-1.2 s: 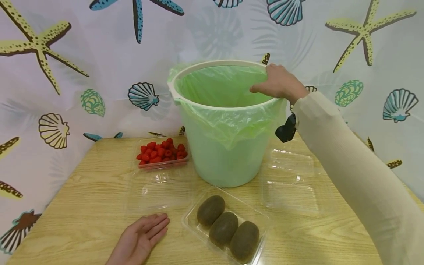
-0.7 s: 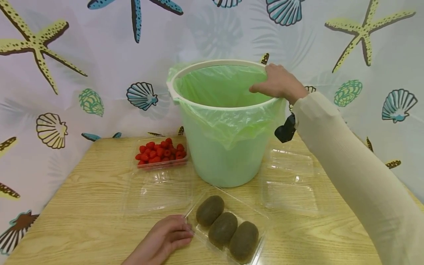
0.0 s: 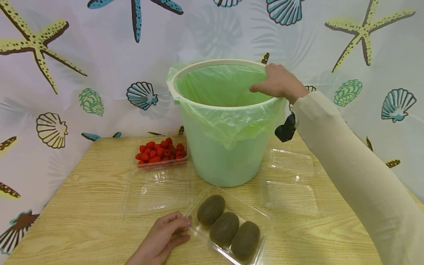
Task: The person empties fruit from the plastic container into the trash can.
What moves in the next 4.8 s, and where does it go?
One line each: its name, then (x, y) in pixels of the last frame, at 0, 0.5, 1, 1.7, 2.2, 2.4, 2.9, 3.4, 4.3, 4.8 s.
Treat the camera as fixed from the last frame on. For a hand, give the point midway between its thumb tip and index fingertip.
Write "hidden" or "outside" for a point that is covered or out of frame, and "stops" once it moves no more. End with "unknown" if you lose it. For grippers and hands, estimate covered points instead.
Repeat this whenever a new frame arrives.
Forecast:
wide clear plastic tray: (228, 227) (233, 230) (229, 221) (205, 202) (183, 184) (175, 184) (155, 179) (136, 157) (115, 117) (109, 95)
brown kiwi: (211, 210) (215, 213) (207, 209) (184, 196) (160, 182) (152, 181) (133, 177) (114, 159) (89, 119) (85, 96)
brown kiwi: (225, 229) (229, 232) (228, 220) (207, 202) (185, 186) (178, 184) (159, 178) (141, 157) (119, 119) (116, 95)
brown kiwi: (246, 241) (253, 243) (252, 222) (231, 198) (209, 180) (203, 178) (182, 170) (164, 150) (144, 111) (142, 88)
left hand: (180, 212) (184, 213) (183, 212) (162, 206) (143, 193) (136, 191) (121, 185) (106, 167) (80, 125) (72, 108)

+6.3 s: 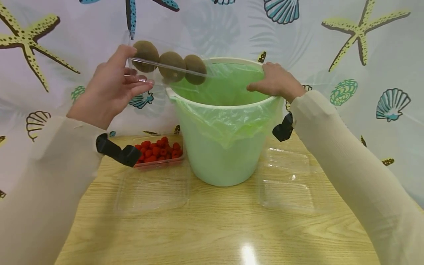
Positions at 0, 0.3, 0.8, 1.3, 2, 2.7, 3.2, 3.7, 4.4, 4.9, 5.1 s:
wide clear plastic tray: (168, 65) (181, 69) (192, 76) (190, 77) (193, 82) (193, 81) (192, 78) (186, 74) (172, 61) (147, 60) (134, 60)
brown kiwi: (144, 56) (160, 54) (179, 57) (182, 56) (194, 67) hidden hidden hidden hidden hidden hidden
brown kiwi: (172, 66) (182, 72) (191, 79) (191, 80) (196, 91) hidden hidden hidden hidden hidden hidden
brown kiwi: (195, 69) (203, 79) (208, 92) (204, 94) (209, 102) hidden hidden hidden hidden hidden hidden
left hand: (131, 63) (145, 61) (159, 62) (161, 69) (171, 74) (168, 63) (160, 63) (153, 64) (135, 64) (110, 65) (98, 68)

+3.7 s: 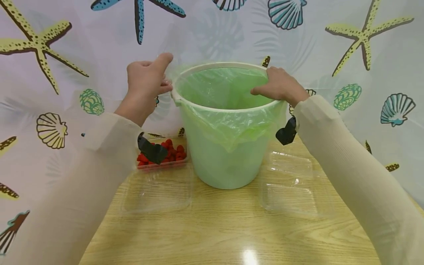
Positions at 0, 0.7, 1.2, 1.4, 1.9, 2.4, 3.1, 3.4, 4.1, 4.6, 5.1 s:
wide clear plastic tray: (192, 77) (178, 66) (155, 64) (141, 65) (119, 76) (119, 107) (133, 146) (139, 155) (149, 172) (152, 177) (157, 184)
left hand: (160, 68) (143, 68) (119, 69) (107, 72) (90, 83) (90, 109) (102, 144) (107, 156) (117, 173) (116, 177) (119, 178)

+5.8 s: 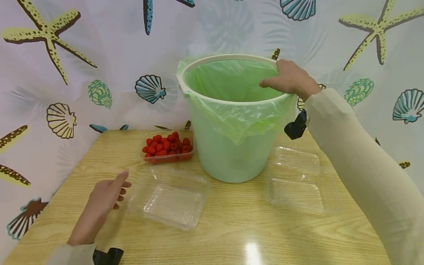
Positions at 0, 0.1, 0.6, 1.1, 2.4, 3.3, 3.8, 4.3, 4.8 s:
narrow clear plastic container: (168, 147) (168, 147) (168, 147) (168, 147) (168, 147) (166, 149) (163, 150) (162, 152) (161, 153)
pile of red raspberries: (168, 146) (168, 146) (168, 146) (168, 146) (168, 146) (166, 149) (163, 151) (162, 152) (161, 153)
left hand: (128, 175) (127, 173) (127, 164) (129, 153) (140, 144) (140, 152) (138, 150) (137, 147) (138, 150)

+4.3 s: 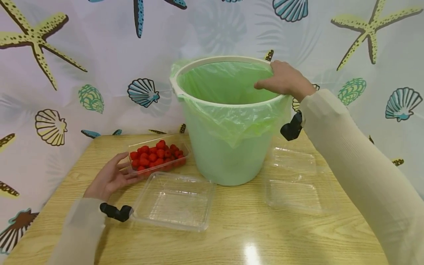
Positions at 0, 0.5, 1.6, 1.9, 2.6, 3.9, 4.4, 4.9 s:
narrow clear plastic container: (156, 157) (156, 158) (142, 151) (134, 141) (126, 126) (122, 84) (138, 70) (174, 66)
pile of red raspberries: (156, 157) (156, 158) (143, 151) (135, 141) (127, 126) (122, 83) (140, 70) (176, 67)
left hand: (131, 152) (132, 155) (118, 152) (108, 140) (97, 123) (90, 83) (107, 70) (140, 61)

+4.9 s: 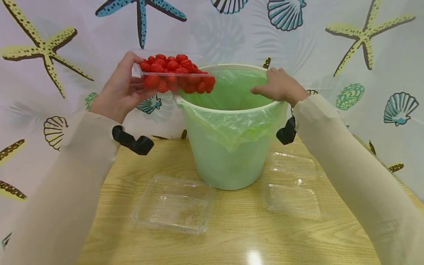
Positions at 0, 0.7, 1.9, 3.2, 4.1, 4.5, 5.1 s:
narrow clear plastic container: (175, 74) (196, 81) (207, 86) (205, 59) (185, 60) (163, 68) (129, 75)
pile of red raspberries: (176, 74) (197, 81) (210, 98) hidden hidden hidden hidden
left hand: (142, 69) (168, 69) (188, 85) (187, 59) (151, 59) (134, 60) (90, 73)

